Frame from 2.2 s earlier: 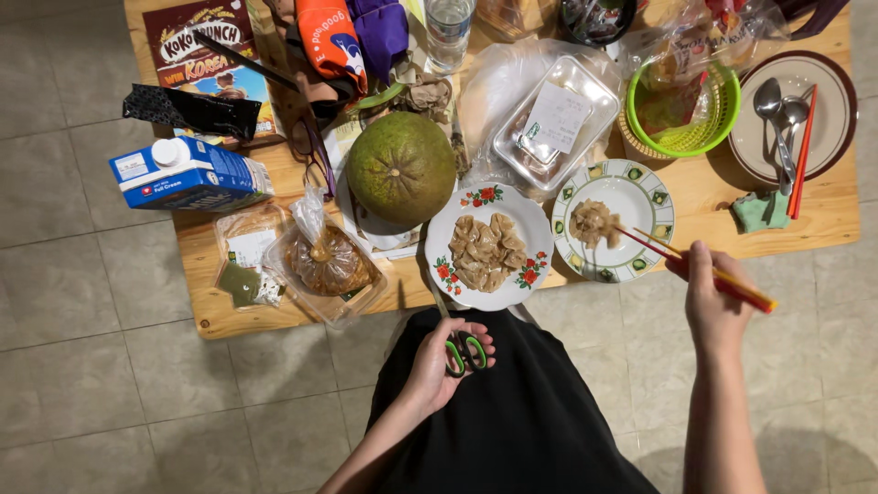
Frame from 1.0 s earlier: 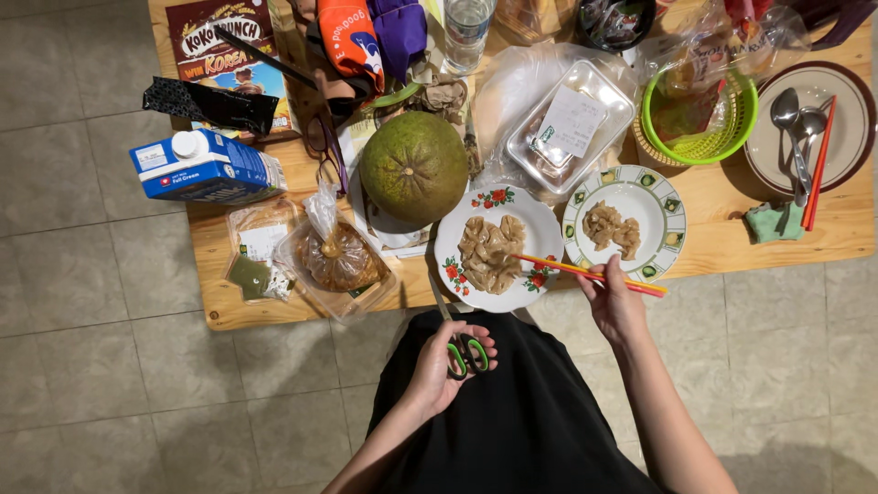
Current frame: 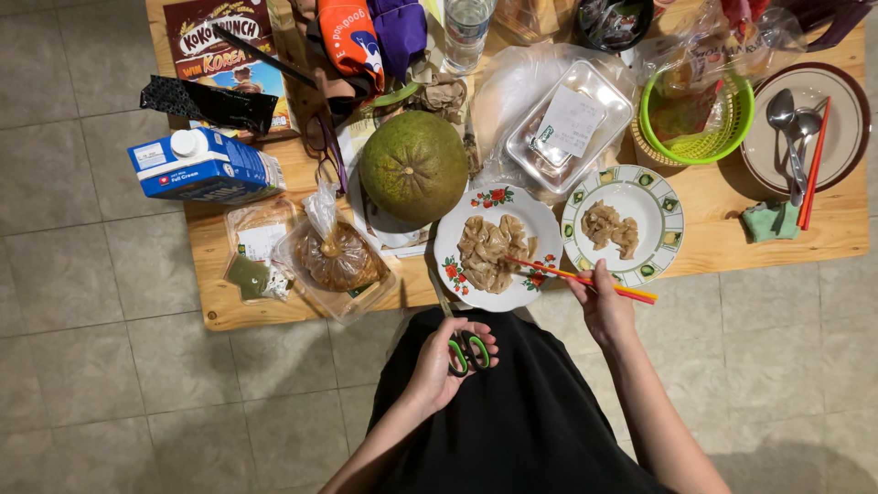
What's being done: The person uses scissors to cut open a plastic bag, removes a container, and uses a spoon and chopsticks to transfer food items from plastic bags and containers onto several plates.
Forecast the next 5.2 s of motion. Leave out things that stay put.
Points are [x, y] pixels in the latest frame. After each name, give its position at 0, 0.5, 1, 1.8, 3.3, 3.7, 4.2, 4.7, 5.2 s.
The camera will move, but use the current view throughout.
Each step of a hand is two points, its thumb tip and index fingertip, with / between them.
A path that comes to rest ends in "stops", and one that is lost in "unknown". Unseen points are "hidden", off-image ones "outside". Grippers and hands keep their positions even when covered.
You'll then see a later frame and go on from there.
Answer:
red and yellow chopsticks: [582, 279] [616, 278] [571, 278] [656, 299] [557, 301] [590, 289] [687, 286] [588, 284] [692, 277]
right hand: [605, 263]/[586, 275] [640, 261]/[617, 269] [582, 263]/[567, 270] [628, 266]/[620, 266] [541, 289]/[539, 290] [613, 276]/[597, 283] [685, 269]/[674, 265] [603, 269]/[587, 278] [721, 262]/[700, 260]

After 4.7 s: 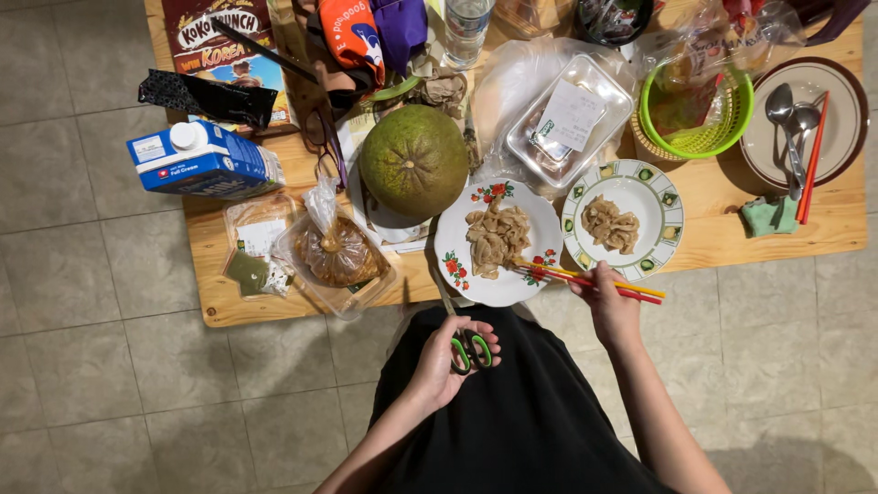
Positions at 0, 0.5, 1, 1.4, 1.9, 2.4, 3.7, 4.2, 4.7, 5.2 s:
red and yellow chopsticks: [590, 280] [694, 271] [554, 241] [560, 296] [572, 294] [586, 287] [679, 198] [669, 216] stops
green and black scissors: [458, 331] [459, 329] [460, 331] [462, 331] [461, 330] [461, 330] [515, 322] [512, 321] [458, 330] [419, 276]
clear plastic bag of brown sauce: [335, 254] [335, 254] [335, 254] [335, 254] [335, 254] [335, 254] [335, 254] [335, 254] [335, 254] [345, 275]
left hand: [464, 316]/[488, 329] [465, 316]/[488, 328] [466, 318]/[489, 331] [467, 318]/[490, 330] [467, 317]/[490, 329] [467, 317]/[490, 328] [520, 310]/[542, 319] [521, 313]/[539, 321] [448, 308]/[460, 309] [334, 266]/[340, 244]
right hand: [605, 265]/[588, 274] [723, 256]/[701, 255] [546, 229]/[542, 231] [530, 284]/[533, 284] [556, 274]/[561, 271] [567, 275]/[567, 280] [710, 227]/[710, 227] [698, 243]/[718, 240] [457, 348]/[456, 335] [420, 279]/[426, 275]

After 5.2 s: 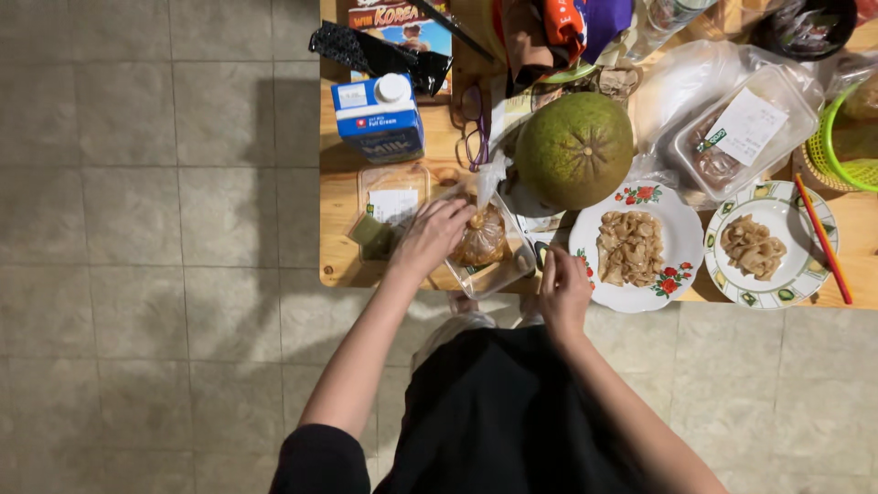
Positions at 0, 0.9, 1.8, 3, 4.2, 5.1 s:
left hand: [459, 226]/[471, 205] [460, 219]/[474, 199] [474, 223]/[463, 212] [480, 222]/[466, 222] [482, 227]/[463, 225] [474, 219]/[467, 215]
right hand: [545, 255]/[549, 253] [480, 225]/[486, 204] [470, 236]/[478, 209] [489, 236]/[492, 206] [487, 240]/[489, 214] [475, 238]/[486, 219]

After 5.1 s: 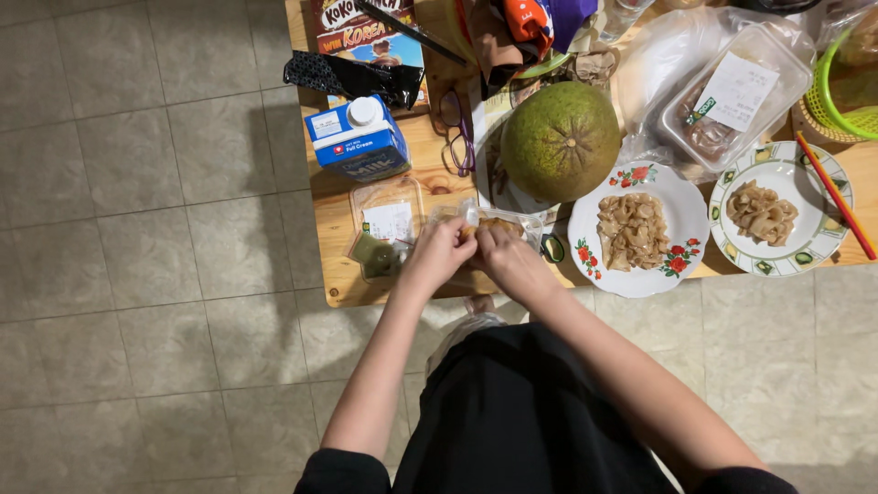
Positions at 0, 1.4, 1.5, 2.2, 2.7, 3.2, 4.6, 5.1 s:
green and black scissors: [547, 243] [547, 243] [547, 243] [547, 243] [547, 243] hidden [533, 251] [551, 330]
clear plastic bag of brown sauce: [481, 237] [484, 237] [484, 236] [486, 237] [493, 238] [506, 237] [473, 231] [470, 237]
left hand: [472, 236]/[464, 233] [477, 235]/[470, 222] [475, 233]/[471, 221] [479, 233]/[471, 226] [479, 238]/[475, 224] [485, 242]/[481, 230] [472, 234]/[460, 225] [457, 229]/[472, 211]
right hand: [476, 256]/[484, 235] [487, 250]/[484, 233] [487, 249]/[485, 233] [490, 253]/[491, 239] [509, 236]/[511, 239] [525, 264]/[507, 240] [535, 268]/[548, 259] [554, 359]/[572, 348]

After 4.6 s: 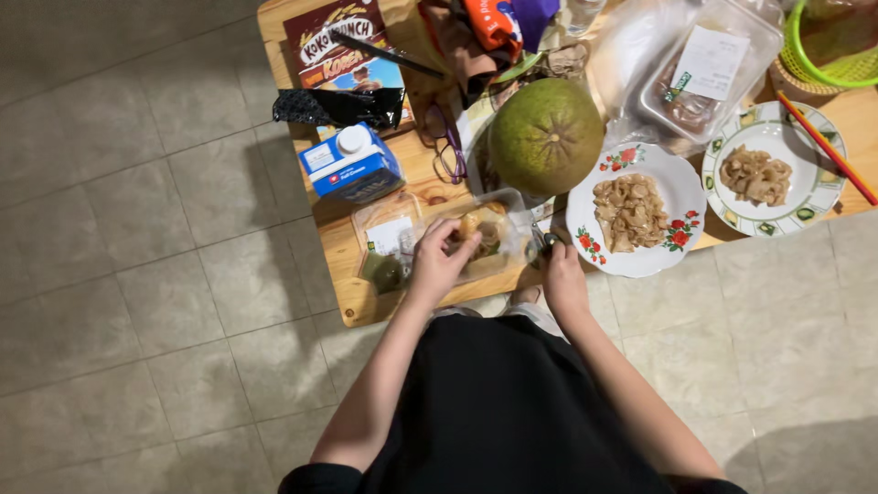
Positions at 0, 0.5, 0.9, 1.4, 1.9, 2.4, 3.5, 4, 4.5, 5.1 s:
green and black scissors: [539, 243] [568, 319] [548, 249] [553, 220] [518, 226] [512, 230] [506, 239] [564, 243] [547, 239] [547, 239]
clear plastic bag of brown sauce: [477, 233] [476, 240] [482, 237] [504, 220] [485, 223] [484, 224] [480, 222] [480, 226] [479, 233] [482, 237]
clear open plastic container: [476, 237] [476, 237] [480, 244] [490, 222] [488, 221] [474, 232] stops
left hand: [477, 237]/[464, 229] [462, 233]/[474, 215] [485, 227]/[495, 220] [518, 195]/[520, 222] [445, 196]/[433, 175] [484, 225]/[480, 216] [488, 238]/[483, 234] [472, 238]/[473, 231] [466, 239]/[469, 231] [454, 248]/[458, 216]
right hand: [543, 260]/[554, 249] [575, 347]/[591, 334] [561, 274]/[569, 220] [562, 240]/[551, 192] [527, 254]/[548, 236] [522, 262]/[547, 246] [513, 263]/[535, 259] [561, 267]/[586, 250] [501, 256]/[499, 242] [514, 262]/[518, 250]

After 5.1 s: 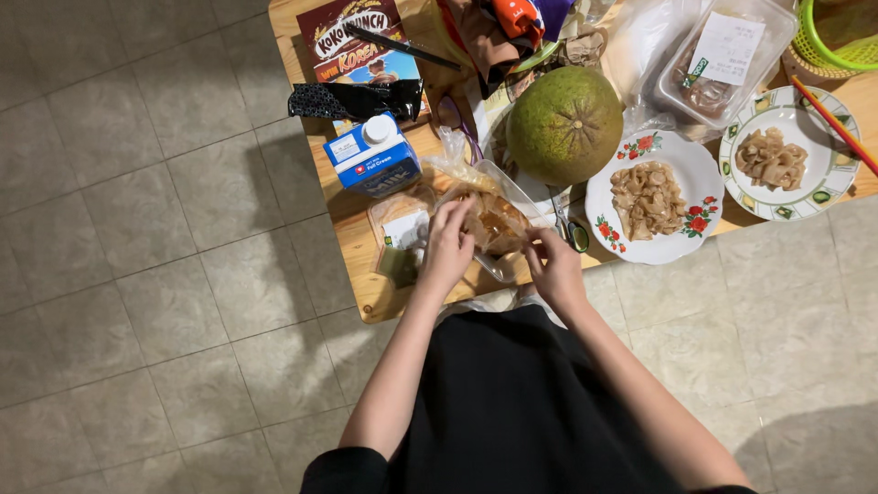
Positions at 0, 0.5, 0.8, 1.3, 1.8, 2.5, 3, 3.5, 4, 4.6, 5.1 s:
clear plastic bag of brown sauce: [494, 222] [492, 230] [494, 228] [473, 217] [434, 223] [480, 215] [479, 219] [470, 216] [468, 215] [469, 225] [469, 225]
metal spoon: hidden hidden hidden outside outside outside [768, 102] [477, 230] [485, 218] [502, 232] [512, 247]
left hand: [466, 234]/[469, 203] [460, 223]/[464, 213] [466, 231]/[463, 211] [466, 237]/[455, 247] [435, 237]/[432, 250] [463, 222]/[455, 230] [453, 232]/[451, 229] [435, 235]/[434, 230] [436, 236]/[435, 230] [421, 328]/[426, 317] [408, 263]/[403, 244]
right hand: [526, 247]/[530, 235] [524, 235]/[529, 233] [529, 247]/[531, 232] [549, 243]/[552, 219] outside outside unknown

